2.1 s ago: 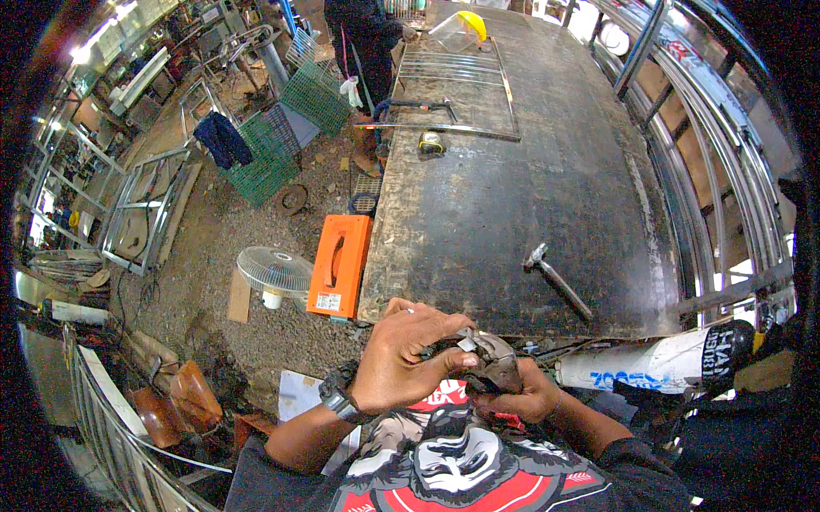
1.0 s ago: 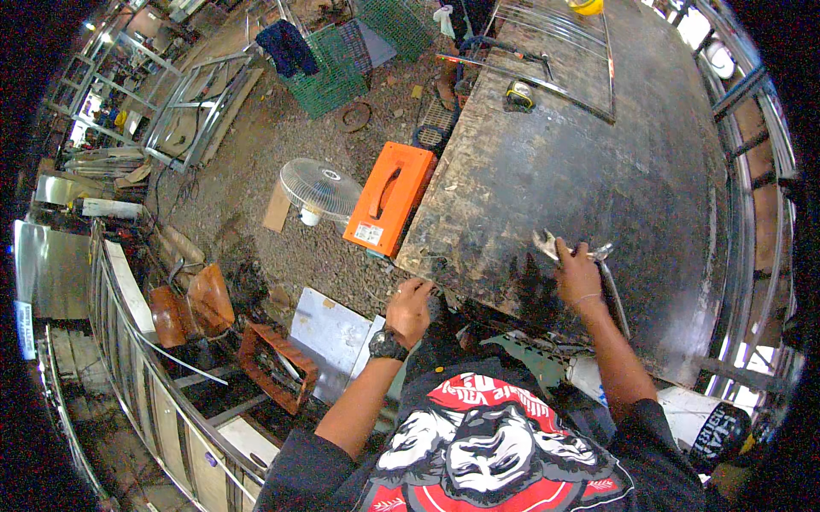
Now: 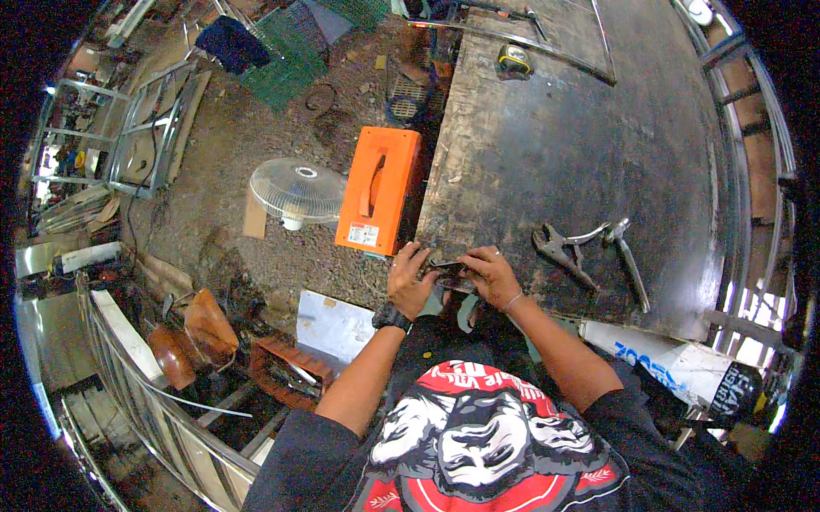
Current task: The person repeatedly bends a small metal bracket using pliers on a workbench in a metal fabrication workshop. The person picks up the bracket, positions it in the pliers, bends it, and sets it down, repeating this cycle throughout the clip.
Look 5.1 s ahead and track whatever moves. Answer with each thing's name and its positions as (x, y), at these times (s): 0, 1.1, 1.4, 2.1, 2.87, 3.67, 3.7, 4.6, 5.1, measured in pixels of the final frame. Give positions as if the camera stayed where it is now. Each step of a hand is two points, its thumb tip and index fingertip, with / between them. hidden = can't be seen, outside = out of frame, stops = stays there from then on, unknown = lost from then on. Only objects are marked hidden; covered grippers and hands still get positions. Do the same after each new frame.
small bent metal bracket: (443, 265) (447, 267) (448, 267) (448, 266) (448, 266) (448, 268) (449, 267) (489, 276) (475, 272)
right hand: (468, 276)/(460, 258) (468, 277)/(464, 259) (468, 278)/(462, 259) (468, 278)/(462, 259) (467, 278)/(465, 259) (469, 280)/(461, 261) (469, 279)/(462, 259) (495, 273)/(496, 258) (494, 262)/(490, 243)

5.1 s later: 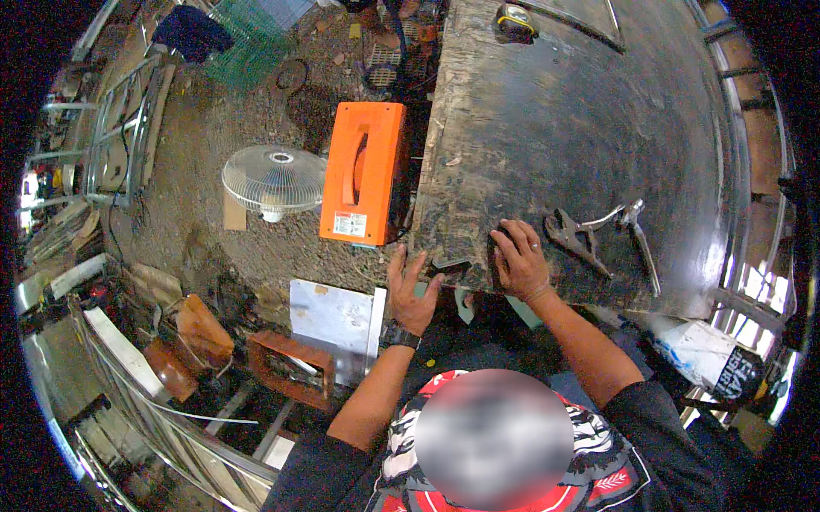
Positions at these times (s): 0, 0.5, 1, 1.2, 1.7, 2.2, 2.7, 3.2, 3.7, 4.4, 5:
locking pliers: (575, 238) (575, 238) (575, 238) (575, 238) (575, 238) (575, 238) (566, 224) (514, 259) (502, 234) (616, 286) (594, 340)
small bent metal bracket: (480, 265) (464, 261) (447, 257) (444, 261) (435, 244) (481, 258) (490, 261) (470, 260) (478, 289) (463, 303) (434, 299)
left hand: (443, 278)/(424, 253) (445, 274)/(427, 253) (432, 276)/(416, 266) (434, 276)/(421, 268) (433, 266)/(425, 261) (465, 260)/(474, 254) (472, 245)/(490, 244) (457, 235)/(466, 239) (467, 278)/(472, 275) (448, 286)/(458, 283) (411, 269)/(433, 277)
right hand: (500, 251)/(496, 231) (503, 248)/(499, 230) (460, 266)/(454, 251) (459, 265)/(456, 254) (450, 247)/(448, 234) (500, 278)/(501, 257) (558, 246)/(572, 206) (526, 234)/(540, 201) (492, 249)/(524, 221) (607, 313)/(575, 286) (618, 329)/(540, 317)

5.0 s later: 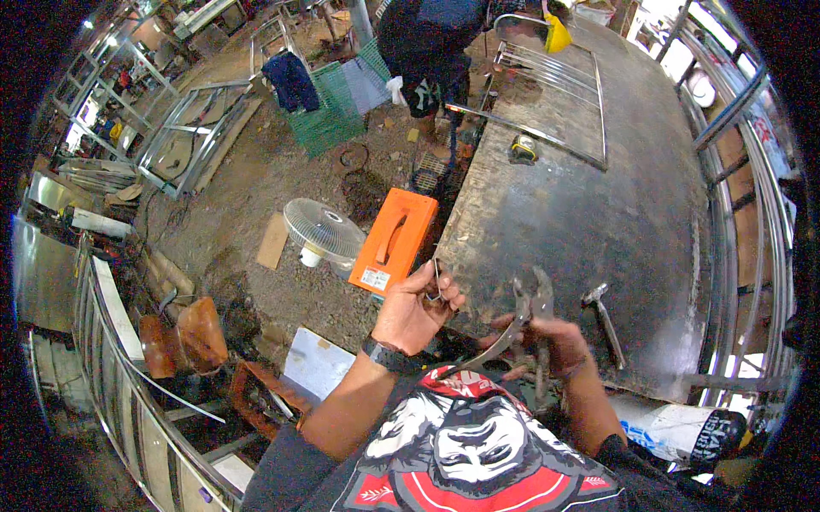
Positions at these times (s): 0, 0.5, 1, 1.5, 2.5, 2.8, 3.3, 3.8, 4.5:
locking pliers: (532, 314) (521, 295) (483, 305) (501, 330) (495, 383) (494, 387) (490, 388) (477, 399) (469, 403)
small bent metal bracket: (436, 282) (441, 276) (445, 272) (459, 315) (453, 383) (450, 382) (447, 380) (437, 389) (435, 392)
left hand: (427, 260)/(438, 267) (430, 256)/(443, 264) (437, 271)/(444, 272) (468, 327)/(464, 311) (479, 388)/(519, 364) (481, 386)/(512, 370) (484, 381)/(506, 373) (466, 400)/(494, 391) (458, 402)/(491, 395)
right hand: (548, 308)/(500, 313) (511, 352)/(492, 323) (495, 356)/(481, 321) (492, 358)/(482, 319) (458, 363)/(458, 348) (458, 364)/(459, 347) (454, 356)/(459, 348) (449, 355)/(449, 344) (487, 347)/(488, 342)

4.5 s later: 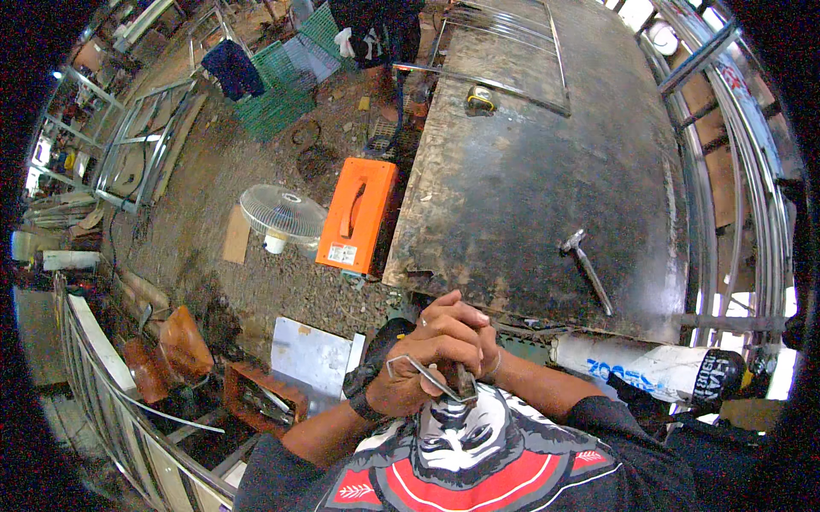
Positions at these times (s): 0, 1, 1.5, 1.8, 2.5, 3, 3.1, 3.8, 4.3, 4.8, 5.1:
locking pliers: (459, 379) (469, 367) (483, 307) (484, 291) (509, 237) (512, 243) stops
small bent metal bracket: (420, 371) (433, 360) (453, 305) (459, 290) (443, 271) (442, 288) (431, 291) (416, 271) stops
left hand: (445, 385)/(481, 367) (450, 368)/(481, 342) (447, 317)/(446, 294) (450, 299)/(446, 286) (436, 285)/(427, 277) (427, 286)/(439, 285) (426, 290)/(438, 288) (416, 288)/(396, 269) (413, 280)/(407, 265) stops
right hand: (468, 311)/(468, 307) (431, 348)/(429, 324) (464, 301)/(456, 283) (476, 305)/(455, 269) (520, 254)/(508, 221) (462, 279)/(457, 265) (446, 295)/(439, 282) (432, 273)/(432, 267) (429, 279)/(425, 270) (437, 290)/(433, 271) (439, 289)/(435, 270)

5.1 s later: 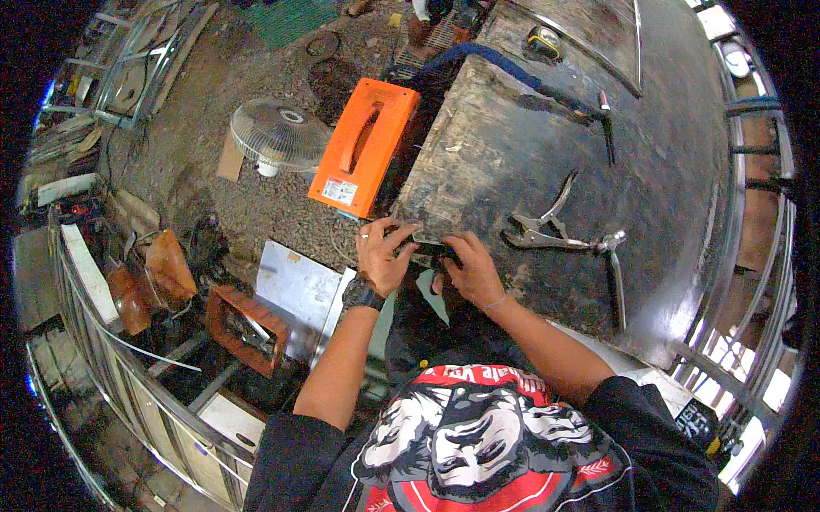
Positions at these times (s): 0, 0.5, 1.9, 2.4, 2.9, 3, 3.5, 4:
small bent metal bracket: (427, 241) (427, 241) (418, 239) (423, 239) (423, 242) (423, 243) (477, 204) (481, 206)
small bent metal bracket: hidden hidden hidden hidden hidden hidden (426, 246) (445, 234)
left hand: (412, 247)/(415, 225) (409, 247)/(413, 227) (411, 247)/(412, 229) (410, 248)/(413, 228) (411, 248)/(411, 227) (414, 247)/(410, 228) (416, 239)/(398, 236) (432, 223)/(426, 225)
right hand: (447, 261)/(447, 239) (449, 258)/(444, 241) (456, 258)/(442, 240) (451, 257)/(443, 242) (452, 258)/(440, 242) (451, 259)/(439, 242) (484, 226)/(484, 201) (554, 241)/(550, 204)

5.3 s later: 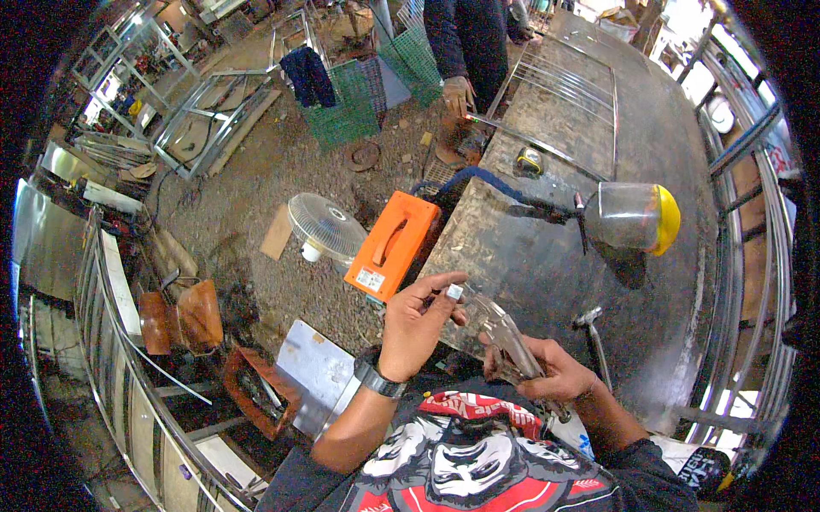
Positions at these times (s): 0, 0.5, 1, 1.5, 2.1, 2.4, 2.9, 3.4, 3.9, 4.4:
locking pliers: (504, 339) (493, 341) (496, 344) (509, 343) (501, 335) (507, 329) (504, 311) (539, 289) (543, 300) (543, 300)
small bent metal bracket: (454, 293) (456, 300) (463, 315) (472, 325) (471, 315) (478, 308) (438, 299) (433, 325) (431, 310) (423, 309)
left hand: (450, 298)/(461, 280) (453, 299)/(464, 287) (465, 321)/(475, 301) (494, 352)/(485, 307) (488, 336)/(479, 307) (478, 329)/(478, 300) (444, 304)/(442, 293) (432, 310)/(425, 308) (426, 316)/(415, 306) (424, 319)/(415, 301)
right hand: (521, 399)/(485, 343) (514, 400)/(488, 363) (507, 383)/(485, 327) (510, 375)/(497, 320) (511, 367)/(492, 312) (510, 359)/(492, 308) (503, 333)/(500, 311) (539, 306)/(541, 296) (451, 326)/(452, 305) (475, 296)/(483, 287)

